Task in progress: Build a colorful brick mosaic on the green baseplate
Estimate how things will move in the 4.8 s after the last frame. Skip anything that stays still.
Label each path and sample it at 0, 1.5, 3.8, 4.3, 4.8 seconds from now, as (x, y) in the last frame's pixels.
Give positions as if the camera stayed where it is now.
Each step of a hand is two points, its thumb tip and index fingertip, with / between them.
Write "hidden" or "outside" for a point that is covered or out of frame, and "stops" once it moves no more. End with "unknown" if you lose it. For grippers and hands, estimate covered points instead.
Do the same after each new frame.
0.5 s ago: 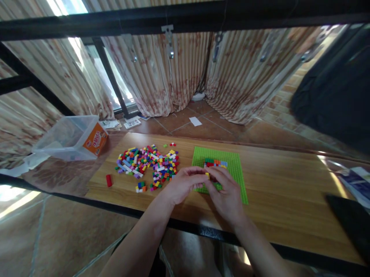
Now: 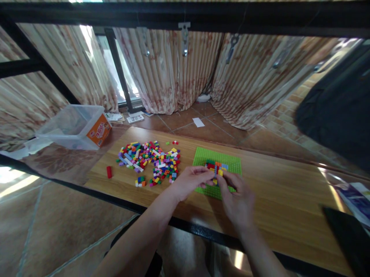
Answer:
left hand: (216, 174)/(214, 177) (210, 179)/(210, 174) (146, 151)/(149, 148) (121, 155)/(122, 153) (130, 151)/(134, 148)
right hand: (221, 176)/(220, 172) (226, 169)/(226, 176) unknown

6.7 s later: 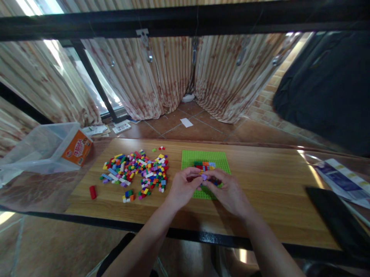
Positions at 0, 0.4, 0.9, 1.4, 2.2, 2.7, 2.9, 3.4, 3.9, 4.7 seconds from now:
small purple brick: (204, 177) (216, 181) (213, 181) stops
left hand: (204, 179)/(203, 175) (197, 180)/(202, 177) (200, 183)/(205, 180) (208, 189)/(213, 179) (209, 194)/(211, 180) (187, 172)/(188, 165) (165, 161)/(167, 159) (124, 157)/(127, 157) (142, 176)/(151, 169) (161, 178)/(163, 180)
right hand: (204, 181)/(200, 178) (216, 184)/(214, 180) (213, 183)/(213, 178) (216, 177)/(217, 177) (214, 176)/(215, 182) (223, 169)/(222, 179) (219, 171)/(224, 187) (185, 186)/(197, 199) (162, 185)/(162, 189) (161, 178)/(163, 177)

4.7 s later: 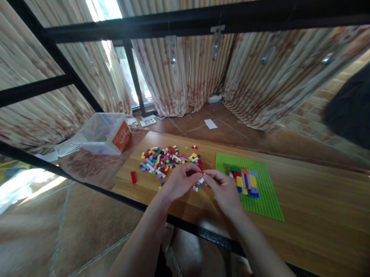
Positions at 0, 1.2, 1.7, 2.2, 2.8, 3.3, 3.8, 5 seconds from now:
long white brick: (201, 181) (252, 186) (247, 187) (245, 187) stops
left hand: (202, 175)/(203, 177) (178, 164)/(181, 161) (227, 186)/(231, 186) (236, 188)/(237, 188) (237, 184)/(234, 183) (238, 184)/(234, 183) (238, 184)/(235, 184) (187, 166)/(194, 162)
right hand: (203, 175)/(201, 175) (256, 188)/(254, 184) (250, 189)/(249, 187) (250, 189)/(250, 182) (252, 185)/(255, 183) (252, 185)/(252, 181) (252, 186)/(251, 182) (259, 180)/(255, 184)

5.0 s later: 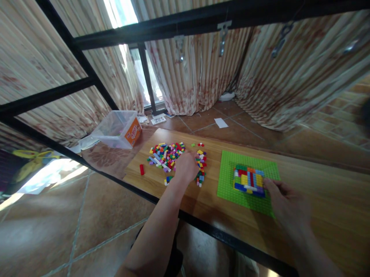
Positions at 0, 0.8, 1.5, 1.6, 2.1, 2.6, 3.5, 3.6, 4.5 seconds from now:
left hand: (192, 162)/(199, 158) (200, 157)/(201, 158) (237, 181)/(241, 185) (238, 182)/(243, 187) (240, 183)/(246, 185) (239, 183)/(246, 184) (238, 184)/(241, 176) stops
right hand: (266, 180)/(262, 184) (269, 181)/(263, 183) (270, 178)/(262, 183) (271, 179)/(262, 183) (269, 179)/(262, 184) (269, 180)/(261, 184) (259, 180)/(259, 180) (254, 180)/(259, 179) (249, 181)/(257, 175)

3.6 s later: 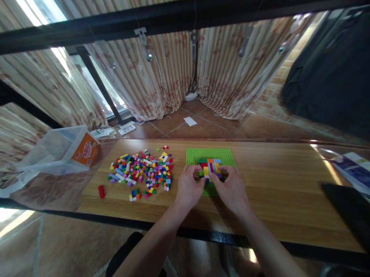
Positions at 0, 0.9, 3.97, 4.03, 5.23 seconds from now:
long red brick: (101, 191) (101, 191) hidden (100, 189) (220, 175)
right hand: (212, 171)/(218, 169) (210, 173)/(216, 166) (234, 159)/(234, 159) (236, 159)/(235, 159) (221, 179)/(216, 179)

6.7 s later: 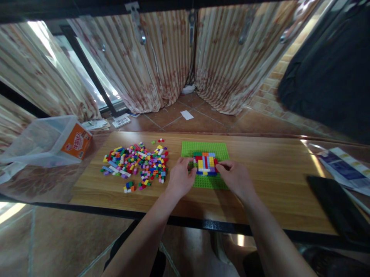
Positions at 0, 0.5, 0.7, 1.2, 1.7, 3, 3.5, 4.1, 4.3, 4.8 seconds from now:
small orange brick: hidden hidden hidden hidden hidden hidden hidden (205, 149) (224, 151) (217, 159)
left hand: (194, 168)/(195, 162) (195, 169)/(195, 162) (195, 169)/(196, 162) (195, 169)/(195, 162) (195, 170)/(196, 162) (141, 151)/(142, 147) (139, 154)/(141, 149) (153, 156)/(156, 153) (158, 156)/(161, 153) (167, 155)/(169, 153)
right hand: (217, 164)/(214, 168) (211, 166)/(215, 168) (212, 168)/(215, 168) (211, 168)/(214, 168) (214, 163)/(215, 171) (158, 177)/(155, 174) (155, 176)/(153, 176) (204, 151)/(203, 146) (222, 151)/(222, 149) (218, 158)/(218, 158)

